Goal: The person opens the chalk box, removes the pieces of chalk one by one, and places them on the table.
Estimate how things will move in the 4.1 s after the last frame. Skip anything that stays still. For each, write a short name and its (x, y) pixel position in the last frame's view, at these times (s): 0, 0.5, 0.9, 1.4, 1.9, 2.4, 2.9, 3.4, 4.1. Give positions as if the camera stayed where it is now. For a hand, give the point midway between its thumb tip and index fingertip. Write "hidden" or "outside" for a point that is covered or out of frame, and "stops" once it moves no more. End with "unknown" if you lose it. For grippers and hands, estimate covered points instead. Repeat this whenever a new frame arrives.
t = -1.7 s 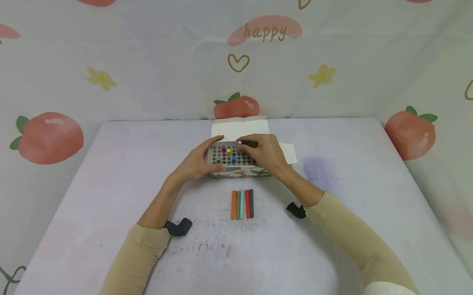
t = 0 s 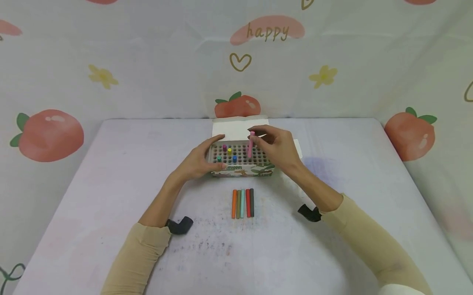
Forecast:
pink chalk stick: (251, 145) (256, 155) (259, 163) (262, 176) (263, 189) (260, 198) (258, 202) stops
right hand: (248, 135) (253, 145) (255, 153) (258, 166) (257, 179) (256, 187) (255, 191) (256, 192) (253, 190)

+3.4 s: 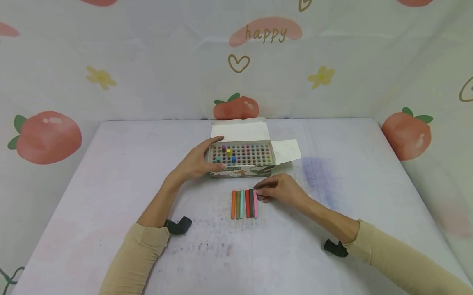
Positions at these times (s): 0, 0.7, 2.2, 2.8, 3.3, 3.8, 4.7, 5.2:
right hand: (255, 193) (252, 190) (245, 159) (238, 155) (233, 158) (231, 161) (230, 158) (230, 149)

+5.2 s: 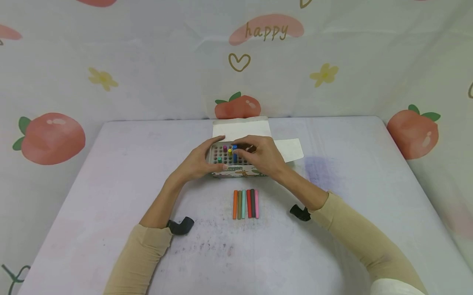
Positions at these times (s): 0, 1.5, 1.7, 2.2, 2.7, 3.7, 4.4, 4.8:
blue chalk stick: (234, 154) (260, 168) (263, 173) (267, 183) (265, 193) (263, 204) stops
right hand: (231, 149) (255, 158) (259, 162) (263, 172) (261, 182) (260, 193) (259, 188) (257, 180)

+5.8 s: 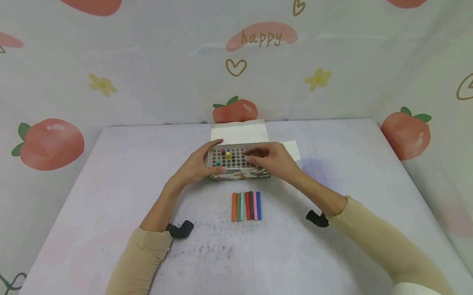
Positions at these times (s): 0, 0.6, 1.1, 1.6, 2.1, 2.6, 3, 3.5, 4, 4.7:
yellow chalk stick: (228, 155) (228, 155) (228, 155) (229, 155) (229, 155) (228, 153) (228, 151) (231, 150) (239, 155) (257, 172)
right hand: (244, 158) (233, 153) (230, 154) (228, 157) (226, 157) (225, 155) (226, 150) (228, 144) (236, 147) (253, 163)

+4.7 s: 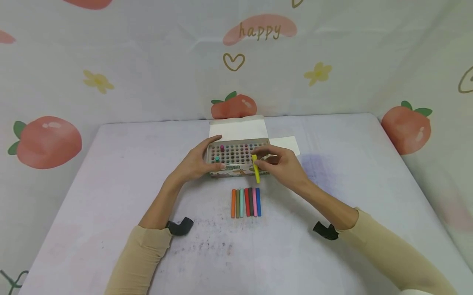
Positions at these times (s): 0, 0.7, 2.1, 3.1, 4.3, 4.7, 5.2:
yellow chalk stick: (256, 169) (265, 185) (264, 202) stops
right hand: (252, 160) (259, 176) (261, 192) (262, 189) (242, 159) (235, 152) (225, 148)

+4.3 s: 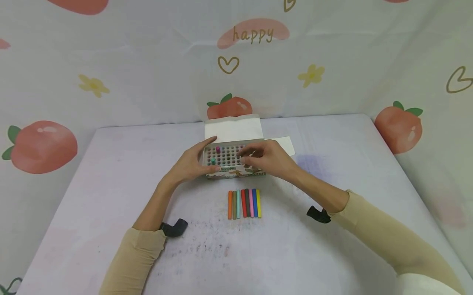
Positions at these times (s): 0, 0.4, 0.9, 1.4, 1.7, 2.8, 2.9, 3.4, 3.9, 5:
magenta chalk stick: (218, 150) (218, 150) (218, 150) (218, 150) (218, 150) (218, 146) (219, 145) (223, 148) (224, 164) (224, 197)
right hand: (238, 160) (231, 152) (221, 149) (217, 149) (215, 151) (215, 142) (216, 140) (220, 138) (221, 152) (222, 186)

